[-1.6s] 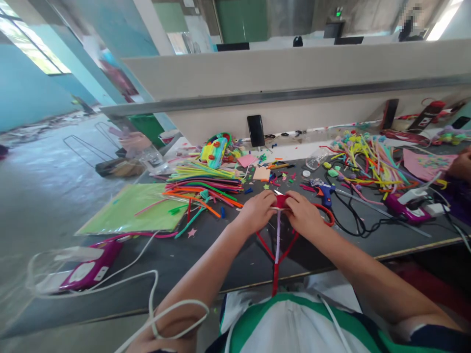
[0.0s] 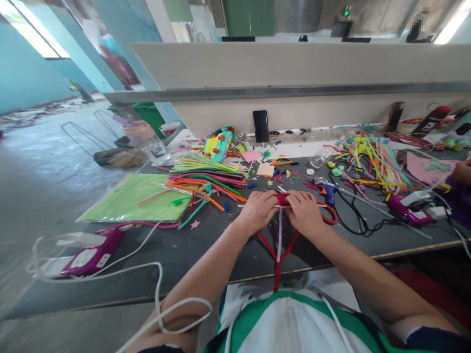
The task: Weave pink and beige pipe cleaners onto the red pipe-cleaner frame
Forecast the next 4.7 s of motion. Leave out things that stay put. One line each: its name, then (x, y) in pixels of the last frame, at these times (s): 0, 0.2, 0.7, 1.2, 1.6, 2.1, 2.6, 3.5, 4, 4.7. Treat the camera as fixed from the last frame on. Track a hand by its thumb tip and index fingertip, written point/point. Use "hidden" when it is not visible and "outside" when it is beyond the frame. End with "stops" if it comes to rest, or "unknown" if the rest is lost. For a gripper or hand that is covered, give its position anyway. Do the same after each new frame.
red pipe-cleaner frame with pink weaving: (280, 229) (281, 229) (280, 228) (280, 228) (280, 228) (271, 215) (268, 201) (277, 203) (285, 193) (281, 198)
beige pipe cleaner: (282, 207) (282, 206) (282, 207) (281, 206) (281, 205) (272, 191) (270, 179) (275, 182) (283, 173) (282, 178)
left hand: (278, 208)/(278, 205) (278, 208)/(278, 205) (276, 206)/(277, 206) (273, 204)/(274, 206) (272, 205)/(274, 206) (263, 191)/(262, 193) (259, 180)/(260, 182) (265, 184)/(259, 173) (240, 171)/(253, 170) (264, 179)/(265, 175)
right hand: (287, 206)/(285, 201) (287, 206)/(286, 202) (292, 207)/(287, 207) (293, 205)/(289, 208) (293, 206)/(289, 208) (297, 185)/(294, 176) (297, 173)/(293, 168) (292, 178)/(291, 180) (304, 173)/(304, 174) (302, 175)/(301, 176)

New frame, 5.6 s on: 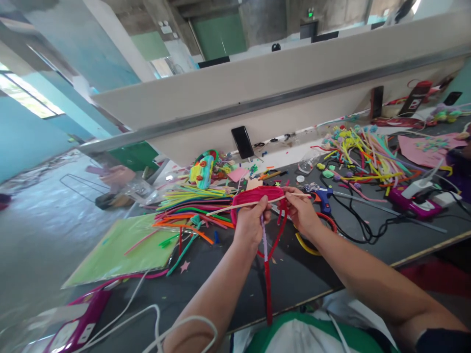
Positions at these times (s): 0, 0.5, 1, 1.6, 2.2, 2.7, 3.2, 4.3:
red pipe-cleaner frame with pink weaving: (266, 225) (260, 227) (259, 228) (259, 229) (258, 228) (259, 230) (253, 228) (257, 229)
beige pipe cleaner: (260, 202) (254, 204) (254, 204) (254, 205) (255, 206) (258, 206) (246, 204) (251, 207)
left hand: (270, 197)/(267, 203) (266, 200)/(262, 205) (265, 200)/(259, 206) (266, 202)/(258, 207) (267, 202)/(261, 208) (269, 205)/(262, 210) (258, 199)/(253, 206) (264, 202)/(259, 209)
right hand: (286, 194)/(283, 191) (284, 198)/(283, 200) (284, 199)/(283, 203) (283, 199)/(284, 202) (282, 200)/(287, 202) (282, 204)/(279, 207) (283, 201)/(278, 196) (273, 205)/(270, 206)

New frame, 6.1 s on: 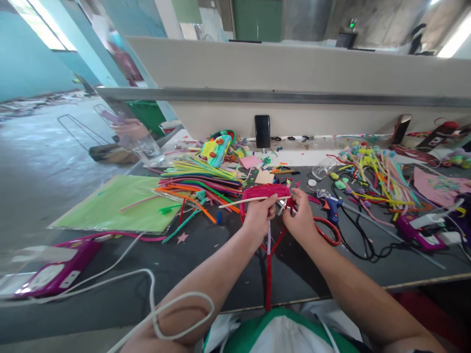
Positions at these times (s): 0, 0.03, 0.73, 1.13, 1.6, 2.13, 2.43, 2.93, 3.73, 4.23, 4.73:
red pipe-cleaner frame with pink weaving: (269, 222) (269, 222) (271, 224) (273, 224) (274, 225) (271, 222) (271, 222) (273, 224) (272, 223) (272, 222) (279, 223)
beige pipe cleaner: (263, 198) (263, 198) (265, 201) (267, 201) (268, 202) (266, 200) (265, 200) (267, 201) (267, 200) (268, 200) (275, 199)
left hand: (281, 195)/(275, 201) (281, 195)/(275, 201) (283, 197)/(278, 202) (283, 199)/(280, 203) (285, 199)/(282, 205) (279, 196)/(274, 202) (280, 197)/(274, 200) (282, 198)/(276, 202) (281, 197)/(274, 202) (283, 198)/(277, 203) (286, 197)/(286, 200)
right hand: (285, 209)/(291, 189) (286, 210)/(291, 189) (294, 201)/(293, 202) (298, 198)/(298, 201) (298, 198)/(305, 204) (300, 197)/(298, 197) (289, 202)/(291, 199) (290, 200)/(290, 202) (291, 200)/(290, 207) (299, 191)/(288, 199) (298, 201)/(296, 202)

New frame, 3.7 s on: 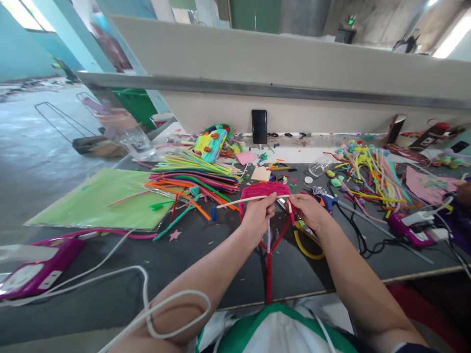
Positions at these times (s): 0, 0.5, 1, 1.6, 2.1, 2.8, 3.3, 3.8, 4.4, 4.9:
red pipe-cleaner frame with pink weaving: (269, 220) (269, 219) (276, 220) (284, 223) (282, 224) (284, 224) (283, 225) (282, 226) (279, 226) (277, 223)
beige pipe cleaner: (263, 197) (264, 197) (272, 196) (289, 200) (287, 201) (288, 202) (287, 202) stops
left hand: (278, 194)/(271, 198) (281, 195)/(274, 199) (284, 193)/(283, 197) (292, 210)/(290, 212) (280, 189)/(276, 190) (278, 190)/(274, 189) (276, 191)/(271, 191) (276, 191)/(269, 191) (273, 190)/(263, 187) (277, 193)/(274, 190)
right hand: (288, 196)/(286, 204) (296, 188)/(285, 196) (296, 198)/(293, 199) (301, 204)/(301, 203) (296, 208)/(295, 202) (295, 210)/(294, 207) (295, 211)/(293, 208) (294, 211)/(291, 208) (291, 210)/(289, 207) (291, 208)/(290, 206)

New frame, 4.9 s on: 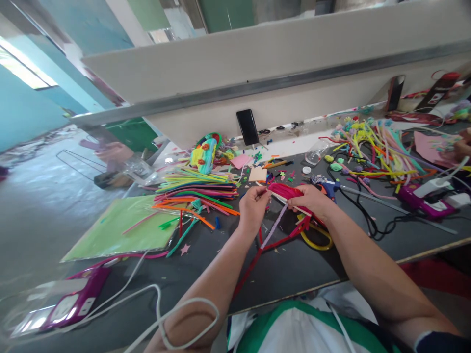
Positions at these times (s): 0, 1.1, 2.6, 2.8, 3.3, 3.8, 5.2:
left hand: (271, 191)/(268, 189) (271, 194)/(269, 200) (270, 199)/(269, 187) (266, 199)/(266, 189) (268, 193)/(264, 198) (271, 193)/(265, 199) (267, 193)/(268, 199)

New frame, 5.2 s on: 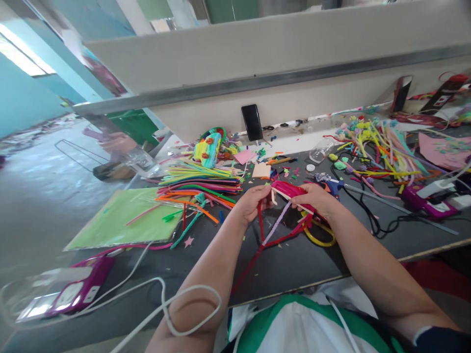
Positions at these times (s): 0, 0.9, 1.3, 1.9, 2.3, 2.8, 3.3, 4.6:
red pipe-cleaner frame with pink weaving: (279, 218) (278, 217) (277, 219) (292, 230) (292, 228) (292, 231) (291, 237) (296, 235)
beige pipe cleaner: (286, 197) (286, 196) (284, 198) (303, 214) (303, 213) (304, 215) (303, 220) (307, 221)
left hand: (273, 188)/(273, 194) (271, 187)/(272, 187) (270, 185)/(268, 193) (286, 196)/(282, 200) (286, 194)/(282, 197) (285, 196)/(282, 202) (284, 196)/(281, 202) (280, 196)/(283, 191)
right hand: (290, 200)/(290, 198) (290, 199)/(291, 198) (289, 203)/(289, 202) (297, 188)/(294, 202) (296, 191)/(290, 202) (288, 202)/(286, 204) (285, 206)/(286, 207) (290, 207)/(291, 208)

